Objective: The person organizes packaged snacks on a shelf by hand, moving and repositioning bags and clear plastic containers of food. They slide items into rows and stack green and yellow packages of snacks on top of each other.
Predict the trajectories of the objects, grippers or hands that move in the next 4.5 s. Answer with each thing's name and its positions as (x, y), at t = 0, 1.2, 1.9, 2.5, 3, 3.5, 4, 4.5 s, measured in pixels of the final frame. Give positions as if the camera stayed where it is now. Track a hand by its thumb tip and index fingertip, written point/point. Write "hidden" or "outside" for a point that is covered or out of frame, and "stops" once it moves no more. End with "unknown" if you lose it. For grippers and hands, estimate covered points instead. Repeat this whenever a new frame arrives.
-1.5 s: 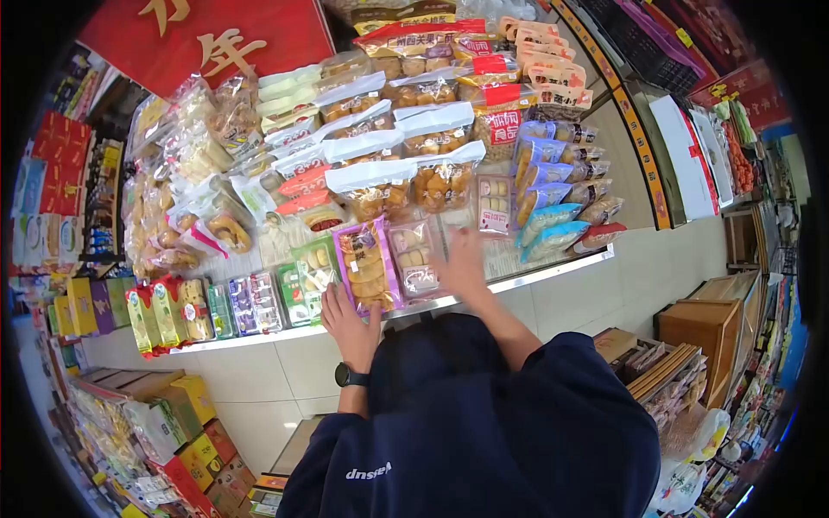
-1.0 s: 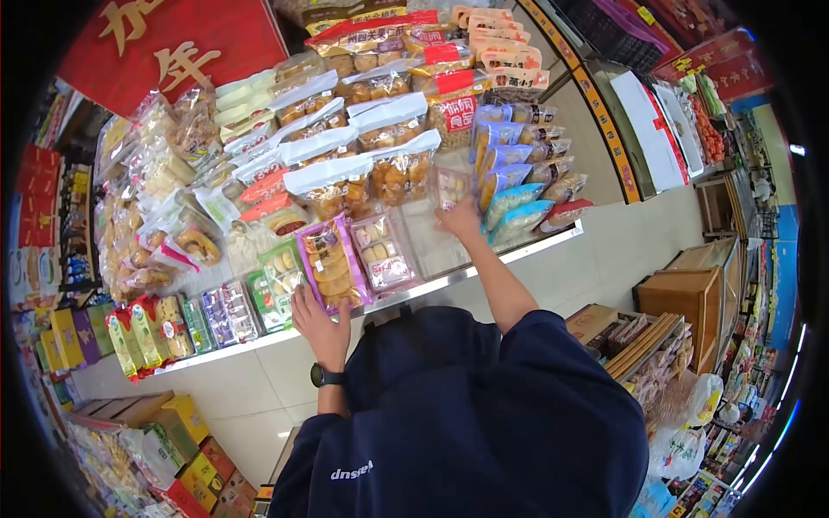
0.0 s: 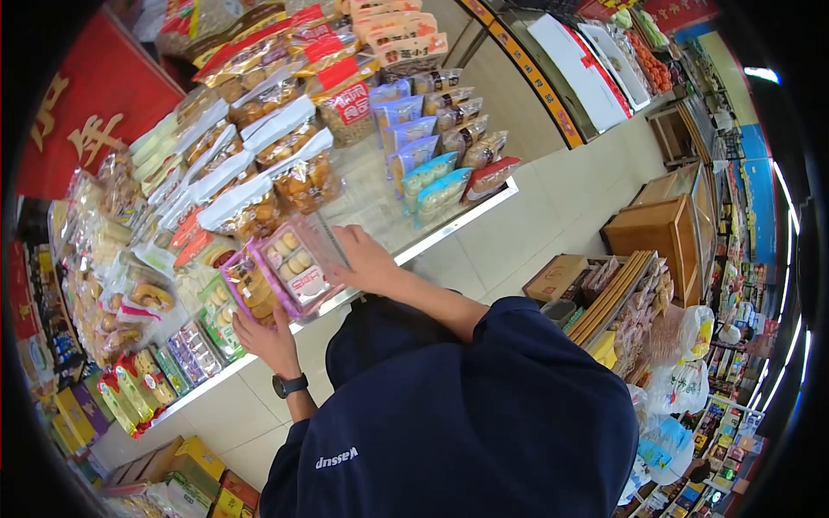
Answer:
pink clear box of round pastries: (298, 263) (311, 246) stops
teal-topped bag of pale cakes: (443, 193) (419, 208) (335, 210) (348, 206) (359, 203) (402, 186) stops
teal-topped bag of pale cakes: (429, 176) (429, 176) (429, 176) (429, 176) (429, 176) (440, 182) (368, 212) (351, 219)
left hand: (277, 307)/(238, 308) (408, 236)/(393, 227) (334, 228)/(322, 242) (337, 234)/(312, 217) (358, 247)/(336, 235) (434, 199)/(420, 177) (381, 224)/(362, 234) (358, 230)/(335, 235)
right hand: (335, 268)/(337, 229) (458, 240)/(450, 222) (446, 241)/(436, 226) (446, 240)/(439, 226) (447, 233)/(440, 225) (449, 234)/(442, 224) (450, 231)/(441, 223) (451, 227)/(443, 221)

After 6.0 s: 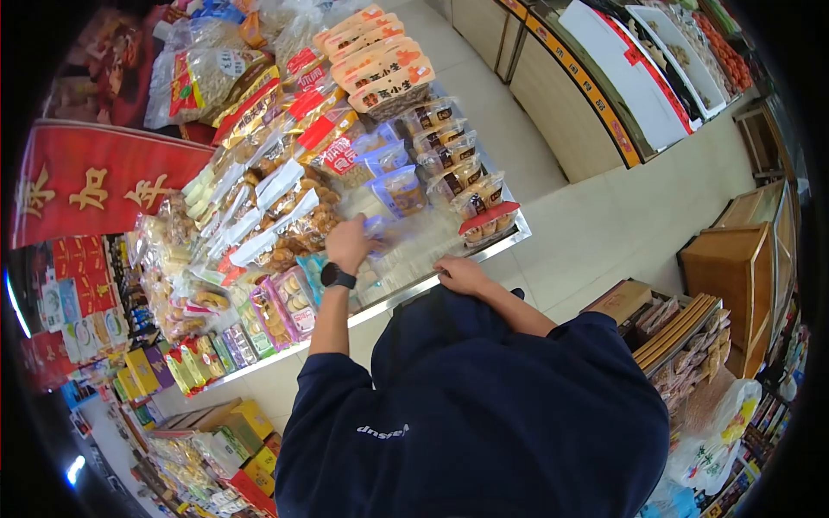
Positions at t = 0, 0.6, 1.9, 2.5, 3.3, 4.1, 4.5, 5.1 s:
purple-topped snack bag: (377, 231) (355, 193) (336, 176) stops
purple-topped snack bag: (399, 192) (399, 192) (358, 202) (343, 198) stops
purple-topped snack bag: (385, 161) (385, 161) (385, 161) (389, 147) (364, 224) stops
purple-topped snack bag: (376, 139) (376, 139) (376, 139) (376, 139) (376, 139) (400, 161) (384, 196) (372, 242)
left hand: (376, 240)/(363, 226) (347, 187)/(343, 164) (348, 204)/(344, 178) (396, 168)/(389, 150) (356, 231)/(350, 209) (396, 165)/(384, 143) (378, 217)/(365, 186) (354, 249)/(353, 235)

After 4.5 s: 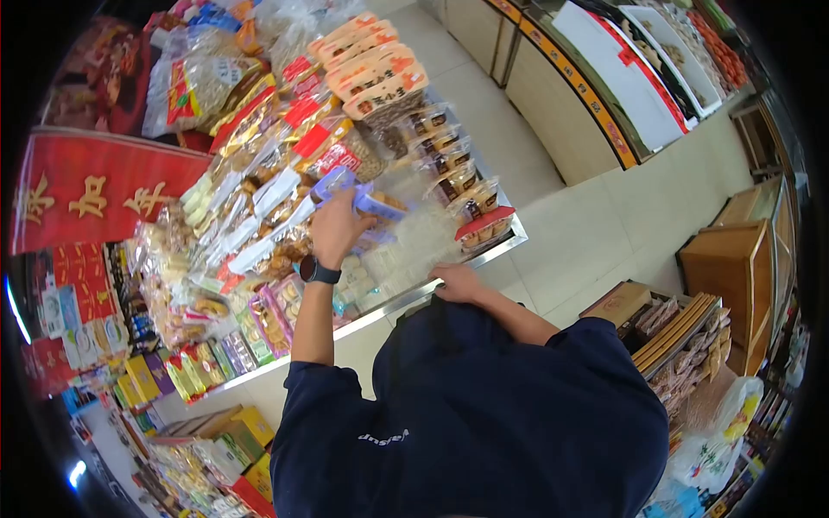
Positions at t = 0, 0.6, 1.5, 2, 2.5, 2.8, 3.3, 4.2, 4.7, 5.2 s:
purple-topped snack bag: (380, 203) (366, 252) stops
red-topped snack bag: (484, 229) (484, 229) (465, 255) (375, 188) (378, 171) (379, 169) (357, 167) stops
clear pastry bag with brown label: (475, 202) (475, 202) (475, 202) (475, 202) (475, 202) (475, 202) (466, 217) (386, 186) (379, 190) (368, 188)
left hand: (374, 224)/(360, 194) (351, 256)/(349, 242) (354, 298)/(333, 282) (358, 328)/(341, 319) (361, 336)/(344, 329) (373, 325)/(358, 316) (404, 303)/(394, 290) (411, 291)/(400, 292) stops
right hand: (438, 290)/(432, 280) (438, 290)/(432, 280) (475, 262)/(471, 247) (375, 186)/(369, 169) (378, 161)/(370, 153) (371, 156)/(356, 152) (463, 216)/(449, 197) (394, 180)/(374, 167) (387, 174)/(375, 167) (466, 210)/(457, 183)

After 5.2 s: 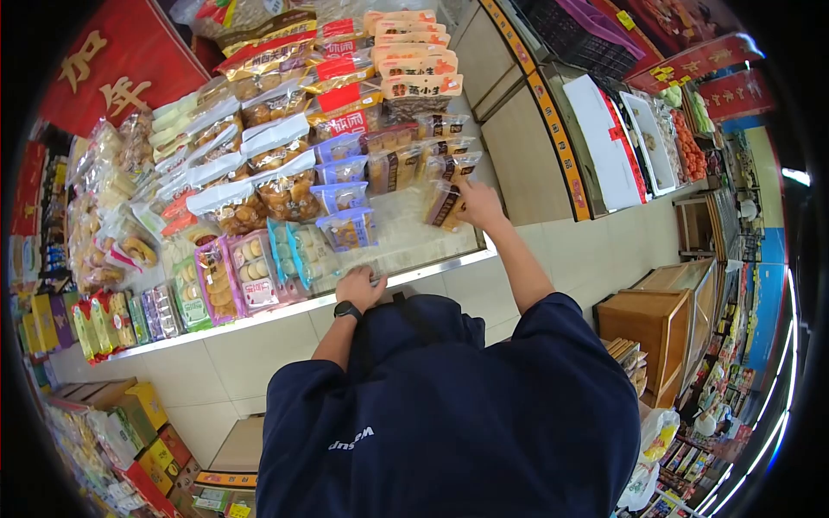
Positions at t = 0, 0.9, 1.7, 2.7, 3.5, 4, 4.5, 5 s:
clear pastry bag with brown label: (447, 203) (396, 192) (397, 182) stops
clear pastry bag with brown label: (453, 166) (453, 166) (432, 222) (402, 204) stops
clear pastry bag with brown label: (449, 146) (449, 146) (449, 146) (435, 164) (410, 242) (405, 230) stops
clear pastry bag with brown label: (442, 126) (442, 126) (442, 126) (442, 126) (442, 126) (442, 126) (438, 137) (472, 154)
left hand: (385, 277)/(371, 278) (384, 278)/(369, 278) (385, 278)/(370, 278) (384, 277)/(369, 277) (382, 276)/(369, 277) (418, 267)/(414, 246) (419, 259)/(413, 242) (412, 259)/(412, 244)
right hand: (458, 213)/(458, 187) (414, 191)/(410, 160) (448, 222)/(446, 210) (448, 167)/(448, 143) (428, 246)/(426, 230) (422, 215)/(419, 192) (448, 141)/(443, 115) (490, 167)/(496, 145)

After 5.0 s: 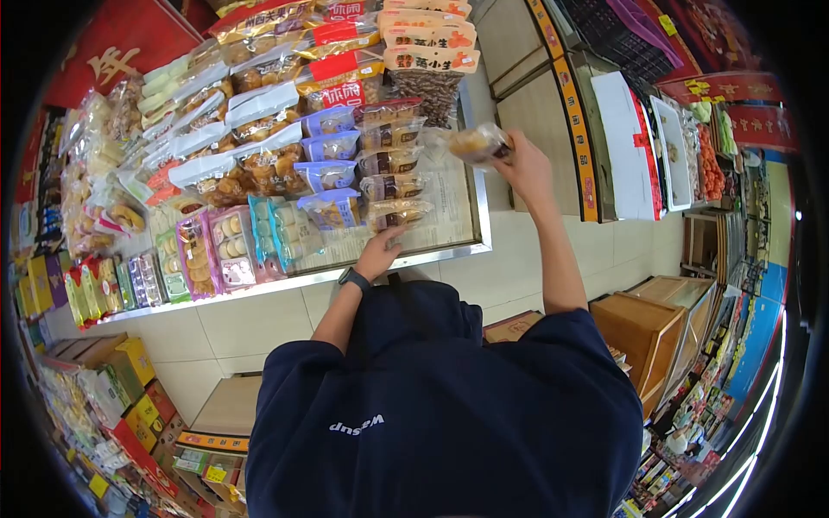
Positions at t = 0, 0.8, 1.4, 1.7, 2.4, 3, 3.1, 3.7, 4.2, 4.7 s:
teal-topped bag of pale cakes: (263, 233) (263, 233) (263, 233) (263, 233) (263, 233) (263, 233) (263, 233) (263, 233) (271, 231) (339, 117)
teal-topped bag of pale cakes: (291, 233) (291, 233) (291, 233) (287, 237) (374, 98) (440, 126) (434, 129) (458, 117) (454, 112) (454, 112)
clear pastry bag with brown label: (477, 144) (388, 245) (372, 245) (393, 242) stops
left hand: (400, 246)/(402, 229) (385, 266)/(374, 251) (373, 264)/(364, 254) (364, 271)/(362, 250) (365, 265)/(353, 261) (362, 257)/(352, 249) (362, 256)/(353, 247) (359, 255)/(349, 255) (353, 246)/(342, 245) (339, 221)/(303, 202)
right hand: (496, 161)/(506, 137) (404, 257)/(394, 234) (358, 261)/(347, 240) (274, 249)/(269, 248) (438, 100)/(436, 89) (451, 104)/(453, 101) (445, 108)/(447, 105) (413, 104)/(413, 93) (270, 223)/(266, 221) (399, 107)/(404, 98)

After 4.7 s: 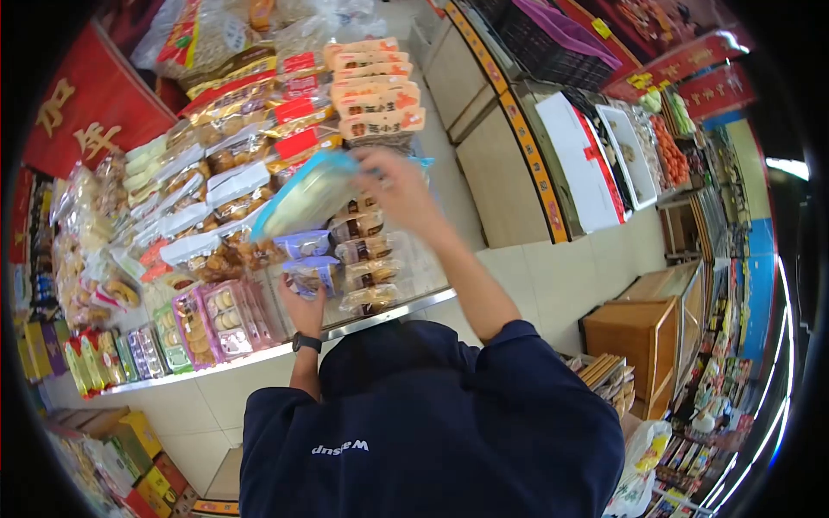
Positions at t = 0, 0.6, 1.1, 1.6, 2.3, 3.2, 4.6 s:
teal-topped bag of pale cakes: (306, 197) (407, 193) (417, 189) stops
purple-topped snack bag: (304, 243) (304, 243) (304, 243) (304, 243) (304, 243) (304, 243) (435, 235)
purple-topped snack bag: (311, 275) (316, 291) (297, 268) (439, 209) (435, 213) (424, 214) (429, 202)
left hand: (321, 287)/(286, 273) (323, 302)/(306, 288) (294, 288)/(286, 276) (435, 221)/(427, 202) (423, 204)/(421, 190) (391, 207)/(388, 191) (436, 237)/(432, 212)
right hand: (353, 182)/(357, 174) (420, 188)/(422, 183) (445, 197)/(451, 181) (430, 255)/(429, 247) (425, 214)/(424, 223) (430, 215)/(418, 221) (440, 256)/(428, 256)

